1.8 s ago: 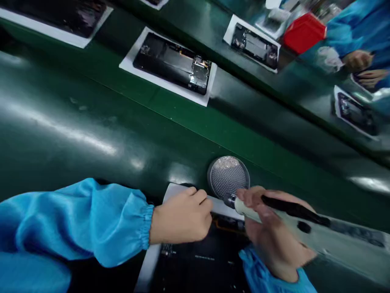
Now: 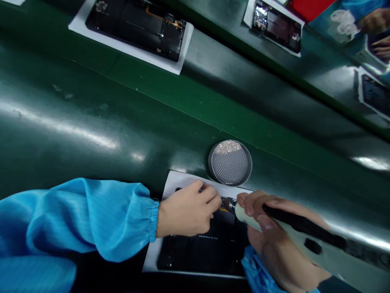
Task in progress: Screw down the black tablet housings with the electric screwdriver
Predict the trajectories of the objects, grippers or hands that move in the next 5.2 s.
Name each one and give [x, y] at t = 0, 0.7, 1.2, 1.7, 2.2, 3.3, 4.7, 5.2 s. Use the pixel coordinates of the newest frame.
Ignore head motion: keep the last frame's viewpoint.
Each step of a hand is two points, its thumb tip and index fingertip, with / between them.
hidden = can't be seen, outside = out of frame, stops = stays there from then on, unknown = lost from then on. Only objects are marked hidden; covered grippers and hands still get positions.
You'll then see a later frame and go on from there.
white electric screwdriver: hidden hidden [321, 206] [296, 217] [275, 227] [260, 221] hidden hidden
black tablet housing on white sheet: [206, 239] [206, 239] [206, 239] [206, 239] [206, 239] [206, 239] hidden [235, 148]
left hand: [213, 216]/[207, 209] [217, 217]/[216, 202] [216, 216]/[213, 203] [214, 211]/[209, 203] [215, 211]/[205, 208] [213, 210]/[205, 208] [144, 178]/[159, 156] [283, 106]/[284, 96]
right hand: [255, 212]/[267, 203] [274, 203]/[295, 195] [267, 188]/[285, 179] unknown

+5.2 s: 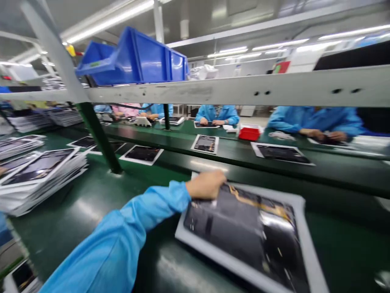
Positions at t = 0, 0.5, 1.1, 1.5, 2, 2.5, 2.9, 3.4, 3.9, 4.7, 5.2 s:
black tablet housing on white sheet: [244, 232] [218, 176] stops
round perforated screw tray: hidden [230, 231] [173, 254] [143, 246] [142, 237] [147, 235] [151, 240] [146, 246] [148, 241] [150, 243] [153, 252]
left hand: [220, 192]/[220, 188] [228, 230]/[225, 216] [160, 245]/[159, 245] [132, 212]/[139, 209] [129, 209]/[134, 210] [152, 266]/[159, 237] [157, 266]/[162, 225] [148, 279]/[160, 241] [146, 271]/[158, 234] [163, 275]/[165, 239] [160, 290]/[167, 252]

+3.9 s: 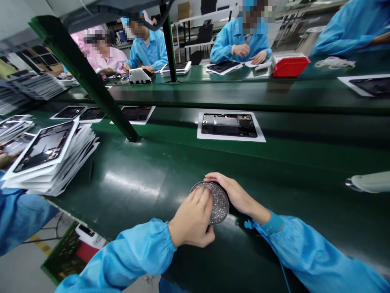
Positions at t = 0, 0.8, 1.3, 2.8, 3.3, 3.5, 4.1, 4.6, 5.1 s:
round perforated screw tray: [210, 203] [213, 204] [221, 211] [223, 228] [222, 215] [223, 223] [222, 221] [228, 224] [230, 227]
left hand: [215, 226]/[216, 194] [233, 227]/[223, 197] [237, 239]/[232, 209] [231, 256]/[223, 221] [228, 240]/[217, 205] [237, 258]/[232, 227] [231, 250]/[232, 226] [232, 250]/[231, 224] [238, 259]/[235, 230]
right hand: [215, 174]/[203, 177] [207, 176]/[198, 183] [221, 185]/[209, 187] [231, 203]/[221, 199] [226, 188]/[215, 191] [227, 201]/[215, 197] [227, 206]/[215, 196] [234, 204]/[222, 196] [241, 224]/[230, 202]

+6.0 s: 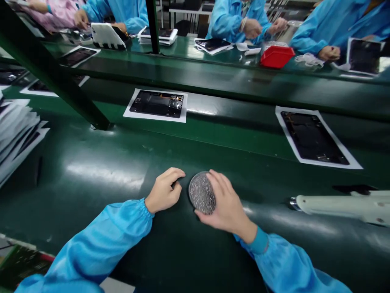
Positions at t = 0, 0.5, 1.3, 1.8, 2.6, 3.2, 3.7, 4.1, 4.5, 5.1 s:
round perforated screw tray: [203, 194] [221, 213] [306, 252] [343, 267] [343, 250] [352, 237] [350, 238] [371, 243] outside outside
left hand: [176, 182]/[187, 177] [210, 184]/[219, 181] [284, 177]/[283, 178] [358, 226]/[346, 230] [292, 204]/[307, 207] [351, 272]/[338, 199] [367, 268]/[355, 206] outside/[370, 211] outside outside
right hand: [202, 214]/[210, 181] [223, 241]/[223, 191] outside/[292, 216] outside/[332, 221] outside/[346, 221] [355, 269]/[342, 207] outside/[324, 229] [372, 284]/[340, 223] outside/[364, 238] outside

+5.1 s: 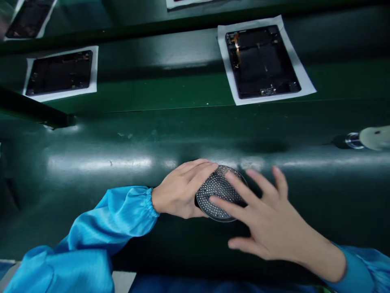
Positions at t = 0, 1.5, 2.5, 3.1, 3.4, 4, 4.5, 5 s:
round perforated screw tray: [221, 194] [359, 228] outside outside outside outside outside outside
left hand: [220, 219]/[220, 165] [364, 262]/[358, 186] outside outside outside outside outside outside
right hand: [222, 235]/[211, 194] [350, 259]/outside outside outside outside outside outside outside

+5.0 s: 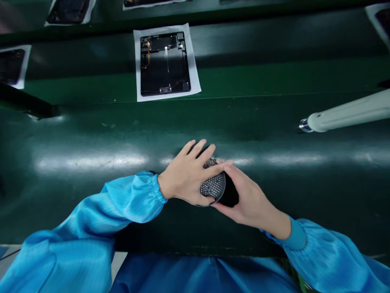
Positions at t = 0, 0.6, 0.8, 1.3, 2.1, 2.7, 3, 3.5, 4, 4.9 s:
round perforated screw tray: [206, 181] [212, 182] [215, 181] [219, 181] [227, 182] [235, 181] [238, 181] [247, 182] [251, 182] [260, 181]
left hand: [214, 198]/[226, 163] [220, 190]/[237, 160] [226, 194]/[240, 160] [232, 187]/[244, 154] [244, 191]/[256, 155] [247, 196]/[266, 155] [252, 192]/[262, 155] [256, 194]/[257, 182] [258, 214]/[263, 180] [261, 224]/[273, 192]
right hand: [214, 198]/[222, 166] [221, 198]/[232, 166] [224, 198]/[235, 166] [229, 198]/[241, 164] [238, 199]/[256, 165] [247, 197]/[265, 164] [248, 198]/[268, 164] [255, 200]/[277, 165] [260, 199]/[282, 164] [269, 200]/[289, 164]

